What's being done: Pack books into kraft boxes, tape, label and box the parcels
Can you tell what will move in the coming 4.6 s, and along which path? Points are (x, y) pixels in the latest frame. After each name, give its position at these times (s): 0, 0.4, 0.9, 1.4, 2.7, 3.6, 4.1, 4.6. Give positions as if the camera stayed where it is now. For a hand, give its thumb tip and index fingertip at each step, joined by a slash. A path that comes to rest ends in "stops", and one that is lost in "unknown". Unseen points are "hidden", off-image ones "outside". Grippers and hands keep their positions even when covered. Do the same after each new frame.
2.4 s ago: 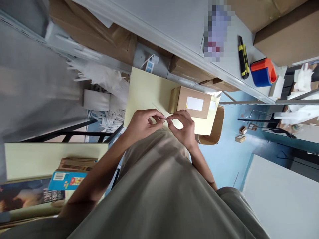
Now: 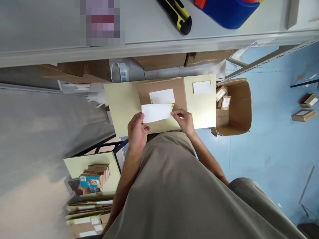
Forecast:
white shipping label: (157, 112) (160, 108) (161, 98) (162, 98) (161, 97) (160, 97) (160, 98) (161, 99)
left hand: (144, 114)/(143, 118) (148, 107)/(147, 110) (150, 99)/(150, 102) (150, 99)/(152, 101) (152, 101)/(155, 101) (154, 105)/(156, 102) (152, 109)/(155, 106) (148, 120)/(148, 113)
right hand: (171, 112)/(172, 116) (172, 106)/(175, 110) (173, 96)/(174, 100) (174, 96)/(176, 99) (155, 99)/(160, 103) (155, 103)/(162, 102) (162, 93)/(162, 103) (174, 114)/(177, 113)

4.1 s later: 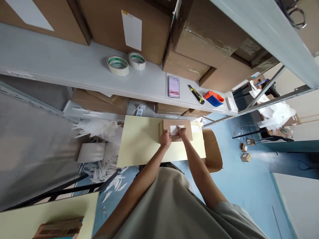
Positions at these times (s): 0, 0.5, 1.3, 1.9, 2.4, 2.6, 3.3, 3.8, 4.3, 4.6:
sealed kraft parcel box: (176, 130) (176, 130) (212, 151) (226, 154) (200, 157) stops
stack of small flat cartons with blue top: (59, 230) (59, 230) (59, 230) (59, 230) (59, 230) (59, 230) (59, 230) (59, 230) outside outside
left hand: (169, 136)/(172, 134) (165, 145)/(165, 139) (205, 149)/(201, 150) (223, 147)/(221, 144) (216, 147)/(214, 152) (214, 149)/(211, 157) outside outside outside outside
right hand: (177, 126)/(178, 133) (186, 140)/(186, 141) (225, 151)/(220, 149) (232, 161)/(230, 162) (223, 152)/(220, 156) (222, 149)/(218, 154) (161, 214)/(161, 205) outside/(92, 227) outside outside

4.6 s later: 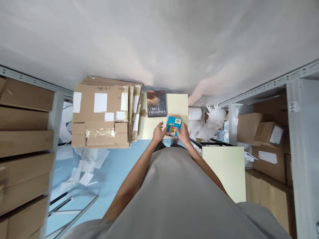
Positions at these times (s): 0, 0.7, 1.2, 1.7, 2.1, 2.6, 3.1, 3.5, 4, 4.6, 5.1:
dark paperback book: (157, 104) (155, 103) (129, 100) (127, 105) (123, 105) (175, 129) (225, 197) (244, 213) (255, 224) (261, 227) (266, 228)
left hand: (166, 126)/(163, 121) (155, 108)/(154, 107) (119, 108)/(119, 106) (113, 111)/(114, 111) (111, 110)/(113, 111) (163, 128)/(162, 129) (221, 192)/(211, 180) (244, 215)/(231, 202) (249, 224)/(248, 210) (262, 226)/(248, 211) (258, 230)/(257, 210)
right hand: (175, 126)/(177, 121) (152, 103)/(155, 102) (135, 104)/(140, 105) (133, 108)/(135, 110) (128, 107)/(132, 108) (178, 146)/(181, 144) (226, 222)/(220, 210) (247, 230)/(240, 219) (260, 235)/(246, 225) outside/(258, 223) outside/(258, 227)

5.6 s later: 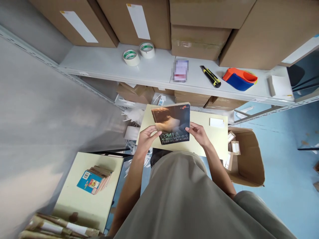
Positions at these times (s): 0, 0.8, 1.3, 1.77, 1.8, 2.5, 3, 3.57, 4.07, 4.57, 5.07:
dark paperback book: (172, 123) (169, 130) (170, 130) (164, 129) (164, 130) (156, 119) stops
white foam wrapping sheet: hidden hidden hidden hidden hidden (142, 116) (142, 116) (142, 116) (137, 123) (123, 130) (90, 127)
left hand: (163, 132)/(159, 128) (153, 131)/(153, 129) (155, 128)/(156, 136) (158, 138)/(152, 130) (158, 138)/(153, 130) (148, 126)/(148, 122) (136, 132)/(136, 132) (145, 126)/(141, 129) (138, 126)/(139, 127) (120, 133)/(123, 135) (86, 139)/(87, 139)
right hand: (185, 129)/(182, 128) (186, 128)/(184, 118) (184, 128)/(184, 134) (173, 137)/(174, 131) (173, 137)/(174, 132) (162, 126)/(165, 121) (133, 122)/(135, 121) (146, 127)/(149, 126) (142, 121)/(149, 119) (120, 122)/(126, 121) (87, 109)/(100, 110)

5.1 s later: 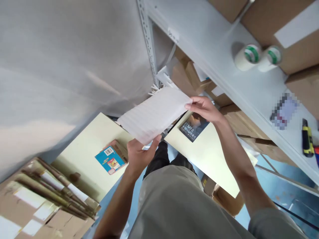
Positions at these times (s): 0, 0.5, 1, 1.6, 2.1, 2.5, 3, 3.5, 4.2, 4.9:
dark paperback book: (195, 124) (195, 124) (195, 124) (195, 124) (195, 124) (194, 124) (232, 129) (227, 169) (216, 160) (217, 159)
white foam wrapping sheet: (156, 114) (237, 160) (218, 158) (209, 154) (206, 152) (205, 150) (208, 151) (215, 156) (211, 154) (212, 154)
left hand: (157, 136)/(159, 137) (239, 186)/(250, 189) (223, 173)/(226, 170) (206, 148)/(199, 134) (189, 137)/(190, 130) (191, 120)/(189, 116) (225, 129)/(222, 125) (227, 163)/(218, 159) (215, 154)/(210, 152) (215, 156)/(213, 155)
right hand: (185, 107)/(186, 109) (284, 172)/(275, 165) (260, 184)/(255, 175) (225, 172)/(228, 168) (189, 140)/(188, 146) (190, 140)/(189, 147) (195, 136)/(191, 145) (234, 175)/(224, 172) (230, 173)/(228, 172) (221, 168)/(218, 169)

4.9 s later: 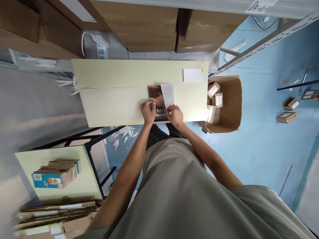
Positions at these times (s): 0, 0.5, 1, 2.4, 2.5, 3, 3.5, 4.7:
dark paperback book: (161, 102) (162, 103) (160, 101) (137, 104) stops
white foam wrapping sheet: (131, 105) (130, 105) (127, 102) (118, 103) (117, 101) (110, 105) stops
yellow and black utility knife: outside outside outside outside outside outside outside (125, 99)
left hand: (155, 102)/(153, 103) (161, 104)/(161, 106) (171, 109)/(167, 105) (137, 116)/(143, 125) (139, 116)/(144, 126) (135, 70)/(141, 63) outside (117, 104)/(122, 94)
right hand: (167, 109)/(166, 111) (170, 98)/(173, 99) (165, 92)/(171, 100) (129, 94)/(127, 87) (130, 95)/(127, 87) (142, 56)/(140, 48) outside (123, 104)/(126, 95)

